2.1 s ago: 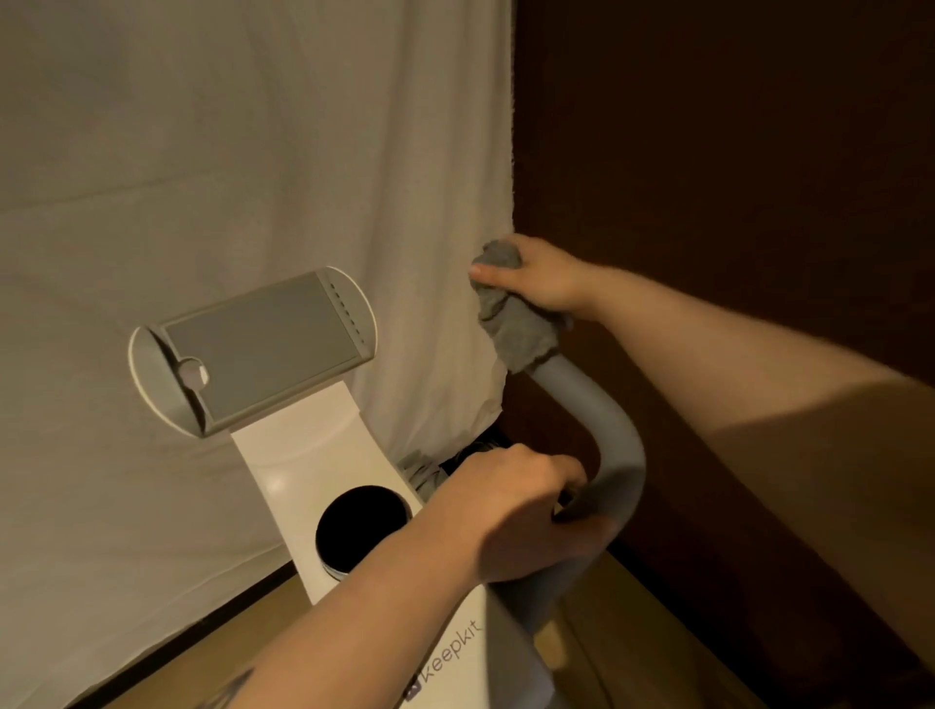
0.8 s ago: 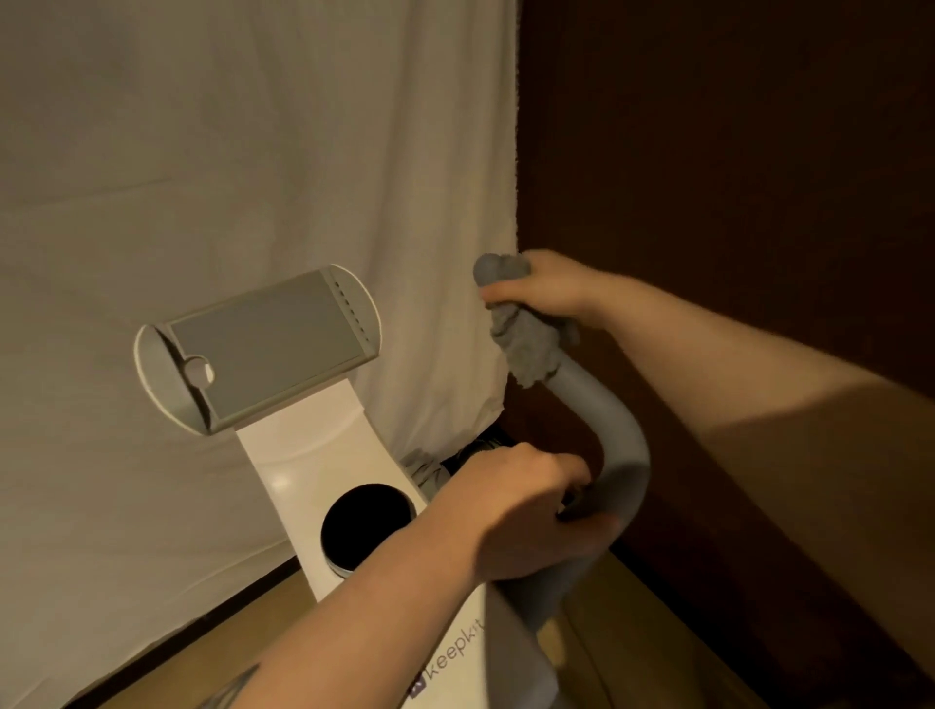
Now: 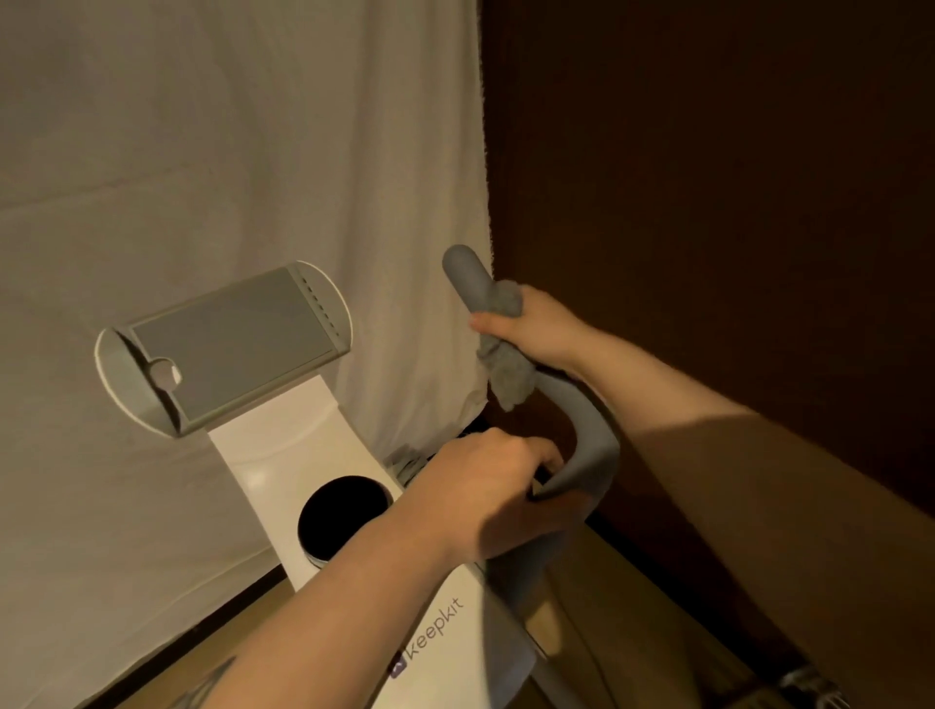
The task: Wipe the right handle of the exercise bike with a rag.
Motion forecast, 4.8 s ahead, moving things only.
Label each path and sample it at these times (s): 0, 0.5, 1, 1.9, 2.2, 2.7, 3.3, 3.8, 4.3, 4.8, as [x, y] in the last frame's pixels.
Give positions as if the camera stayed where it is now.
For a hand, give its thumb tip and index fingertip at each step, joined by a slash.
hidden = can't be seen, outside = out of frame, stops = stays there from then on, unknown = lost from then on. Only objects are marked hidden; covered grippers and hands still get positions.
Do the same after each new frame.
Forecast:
gray cleaning rag: [505, 351] [554, 388] [582, 403] [582, 412] [581, 433] [545, 489] [534, 498] [557, 484] [562, 510] [614, 470]
left hand: [589, 493]/[555, 485] [591, 484]/[564, 473] [596, 492]/[572, 471] [593, 494]/[570, 464] [578, 503]/[540, 488] [555, 536]/[508, 532] [543, 557]/[488, 543] [565, 557]/[544, 484] [507, 483]/[524, 478] [502, 482]/[525, 478]
right hand: [465, 324]/[485, 312] [499, 354]/[534, 352] [554, 385]/[584, 386] [563, 376]/[577, 387] [595, 385]/[594, 399] [561, 440]/[578, 455] [559, 449]/[553, 485] [581, 427]/[607, 447] [546, 467]/[630, 457] [560, 455]/[658, 430]

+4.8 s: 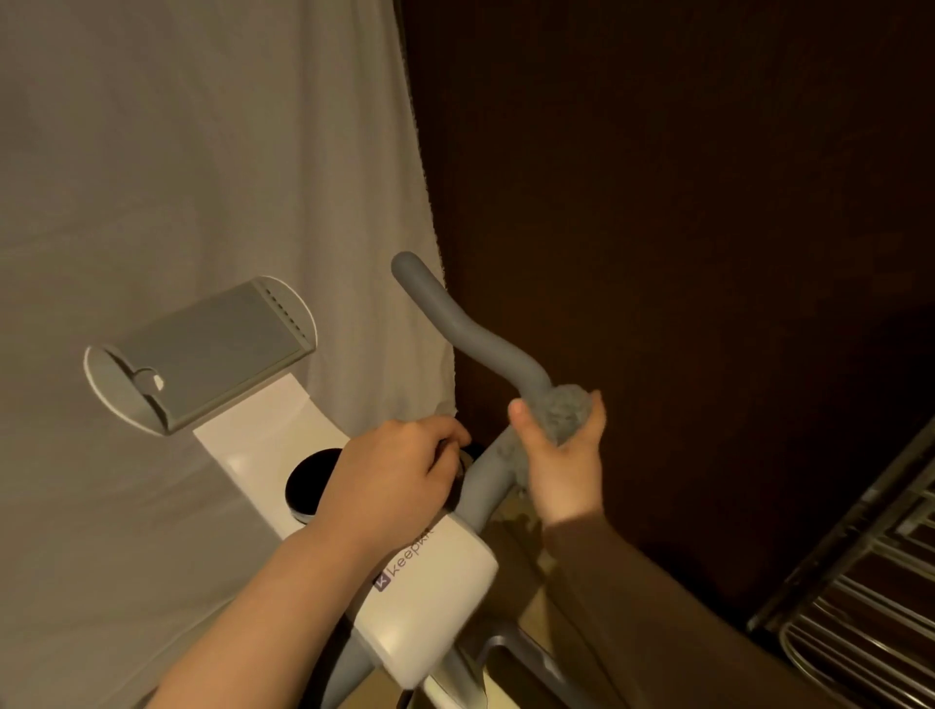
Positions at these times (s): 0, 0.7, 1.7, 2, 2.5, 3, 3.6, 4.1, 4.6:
gray cleaning rag: [551, 420] [523, 458] [523, 437] [501, 443] [539, 402] [527, 375] [541, 387] [541, 384] [537, 396]
left hand: [457, 437]/[477, 434] [468, 445]/[490, 435] [475, 402]/[502, 406] [472, 399]/[502, 403] [506, 418]/[514, 426] [529, 449]/[516, 423] [531, 450]/[518, 428] [529, 456]/[515, 434] [529, 446]/[516, 427]
right hand: [504, 410]/[585, 385] [486, 434]/[534, 423] [507, 409]/[572, 386] [506, 392]/[558, 359] [508, 392]/[552, 353] [507, 368]/[528, 331] [512, 398]/[526, 348] [505, 397]/[527, 358] [512, 373]/[530, 357]

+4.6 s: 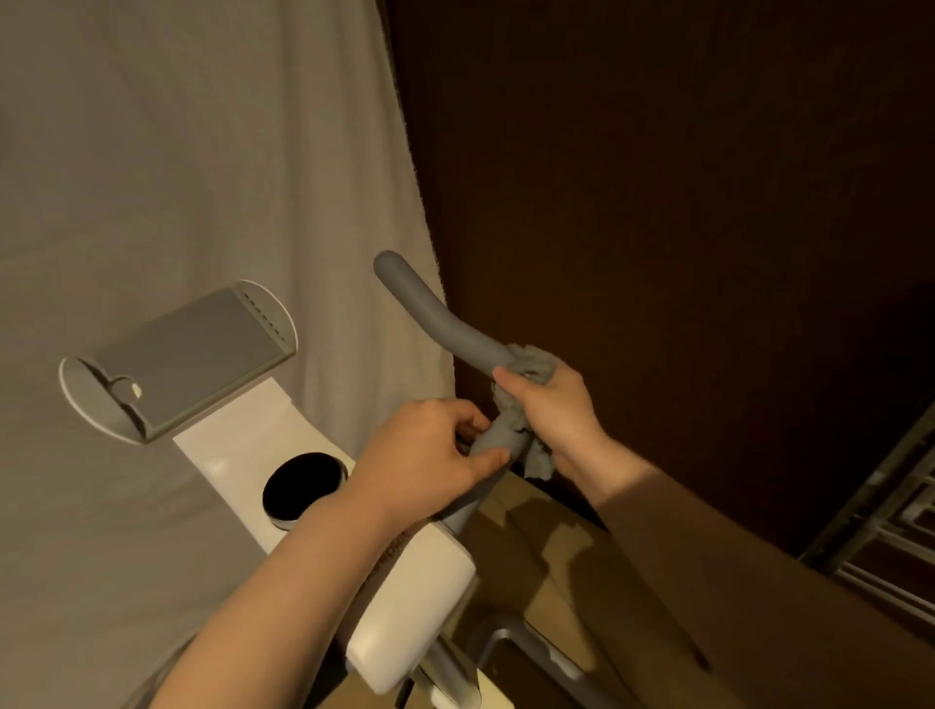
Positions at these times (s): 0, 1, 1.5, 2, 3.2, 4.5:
gray cleaning rag: [523, 392] [467, 338] [421, 284] [415, 284] [388, 266] [432, 311]
left hand: [511, 444]/[499, 425] [511, 449]/[496, 433] [507, 450]/[485, 440] stops
right hand: [496, 370]/[515, 353] [450, 372]/[438, 330] [398, 296]/[401, 291] [388, 311]/[398, 296] [364, 272]/[367, 261] [412, 338]/[420, 313]

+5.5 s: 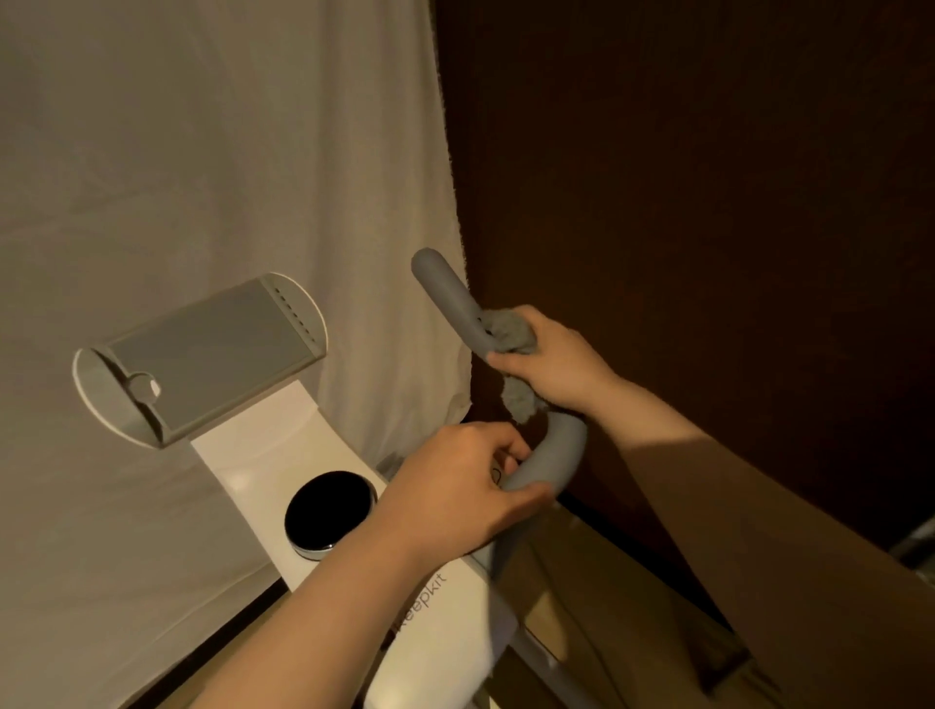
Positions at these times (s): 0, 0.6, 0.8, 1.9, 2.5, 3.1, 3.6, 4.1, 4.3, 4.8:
gray cleaning rag: [511, 351] [547, 386] [558, 401] [504, 502] [509, 529] [477, 538] [412, 536] [412, 571] [380, 587] [373, 594]
left hand: [558, 483]/[540, 462] [559, 486]/[539, 459] [559, 488]/[538, 468] [443, 517]/[466, 506] [445, 533]/[470, 542] [405, 573]/[428, 511] [321, 559]/[352, 485] [326, 562]/[356, 492] [320, 573]/[312, 483] [298, 609]/[263, 506]
right hand: [490, 353]/[500, 322] [533, 386]/[539, 356] [540, 402]/[550, 367] [493, 465]/[538, 476] [468, 507]/[477, 472] [419, 529]/[433, 531] [386, 565]/[403, 518] [401, 612]/[366, 564] [357, 627]/[312, 561] [356, 639]/[331, 588]

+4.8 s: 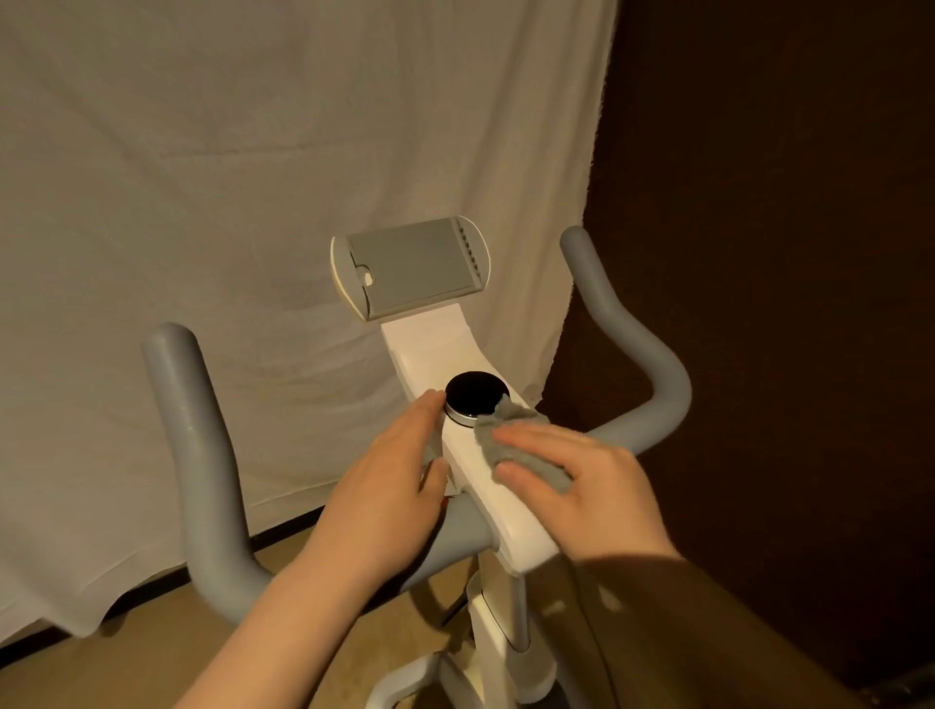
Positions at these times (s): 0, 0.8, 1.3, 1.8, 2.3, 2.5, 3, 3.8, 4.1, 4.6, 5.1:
gray cleaning rag: [514, 446] [483, 370] [439, 357] [404, 344] [521, 395] [531, 404] [478, 459] [584, 485] [578, 480] [587, 421] [659, 375]
left hand: [448, 449]/[441, 370] [431, 400]/[434, 352] [425, 390]/[401, 330] [426, 391]/[390, 332] [427, 386]/[416, 337] [425, 393]/[411, 348] [418, 405]/[442, 368] [477, 424]/[504, 390] [499, 461]/[512, 436] [565, 419]/[581, 436] [568, 422]/[581, 438]
right hand: [496, 472]/[486, 433] [469, 380]/[455, 353] [442, 362]/[423, 346] [394, 352]/[373, 347] [504, 395]/[507, 369] [526, 392]/[516, 364] [473, 492]/[440, 454] [574, 501]/[601, 453] [566, 489]/[571, 436] [579, 427]/[578, 391] [665, 375]/[672, 344]

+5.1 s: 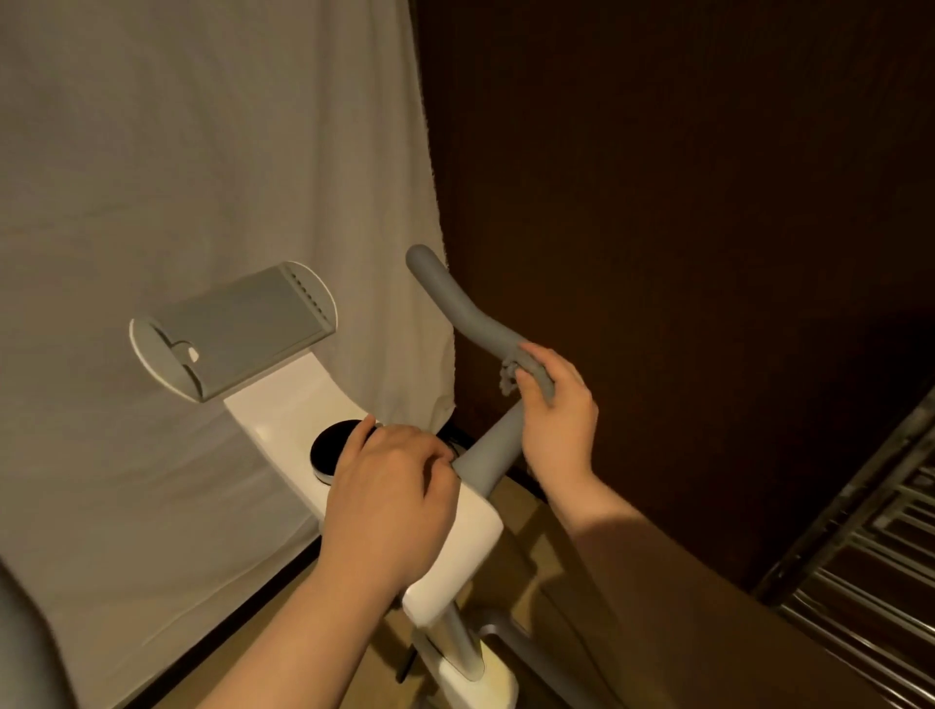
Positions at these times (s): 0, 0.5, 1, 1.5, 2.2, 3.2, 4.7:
gray cleaning rag: [523, 373] [486, 430] [493, 409] [490, 408] [510, 394] [562, 380] [517, 341]
left hand: [442, 451]/[463, 460] [445, 453]/[462, 462] [444, 455]/[462, 463] [446, 451]/[462, 459] [448, 453]/[463, 462] [451, 454]/[468, 464] [531, 423]/[504, 425]
right hand: [528, 372]/[526, 341] [482, 428]/[461, 406] [483, 409]/[465, 389] [502, 406]/[479, 382] [508, 401]/[486, 375] [551, 387]/[570, 352] [517, 352]/[505, 316]

